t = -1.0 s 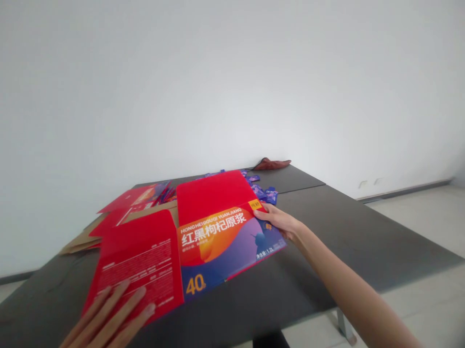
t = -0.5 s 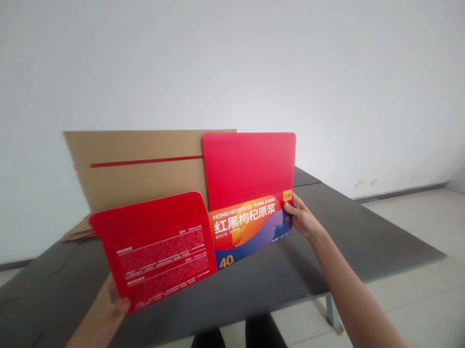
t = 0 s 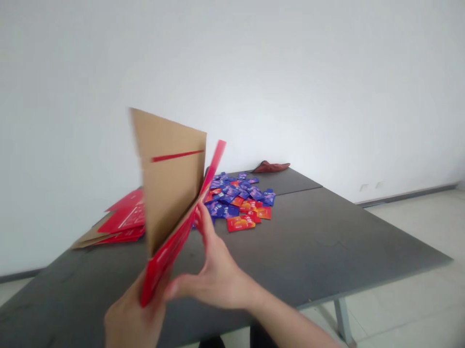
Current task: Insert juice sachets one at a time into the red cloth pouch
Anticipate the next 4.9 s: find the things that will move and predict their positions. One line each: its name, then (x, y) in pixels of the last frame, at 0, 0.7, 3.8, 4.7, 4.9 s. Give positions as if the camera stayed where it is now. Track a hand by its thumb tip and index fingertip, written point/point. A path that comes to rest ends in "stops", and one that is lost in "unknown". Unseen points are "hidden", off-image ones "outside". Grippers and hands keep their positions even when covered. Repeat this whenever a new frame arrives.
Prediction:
red printed cardboard box: (177, 208) (221, 215) (308, 182) (301, 180) (292, 180)
left hand: (159, 290)/(164, 271) (109, 251)/(138, 228) (295, 203)/(281, 184) (294, 196)/(278, 184) (286, 195)/(279, 190)
right hand: (167, 292)/(206, 201) (276, 230)/(270, 216) (335, 194)/(344, 183) (321, 184)/(322, 182) (310, 183)/(310, 182)

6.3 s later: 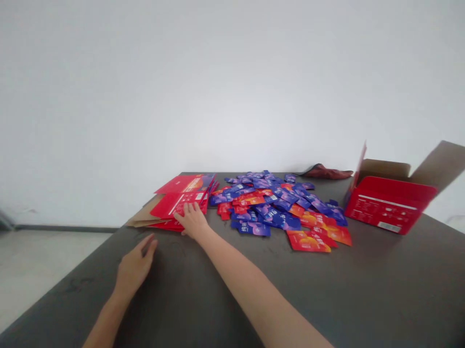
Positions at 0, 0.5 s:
red printed cardboard box: (182, 196) (171, 208)
left hand: (154, 240)/(151, 236) (132, 247)/(131, 241)
right hand: (180, 236)/(177, 215) (197, 229)/(190, 228)

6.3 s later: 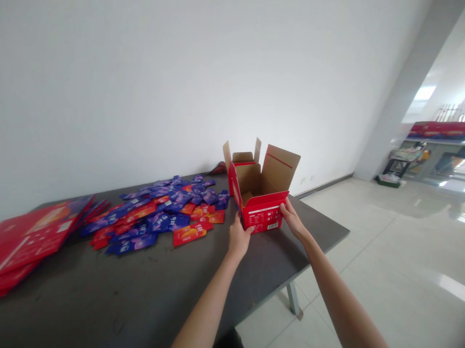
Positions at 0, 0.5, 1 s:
left hand: (252, 221)/(245, 212) (117, 301)/(123, 278) outside
right hand: (280, 203)/(277, 194) (290, 248)/(284, 244) (90, 254)/(63, 245)

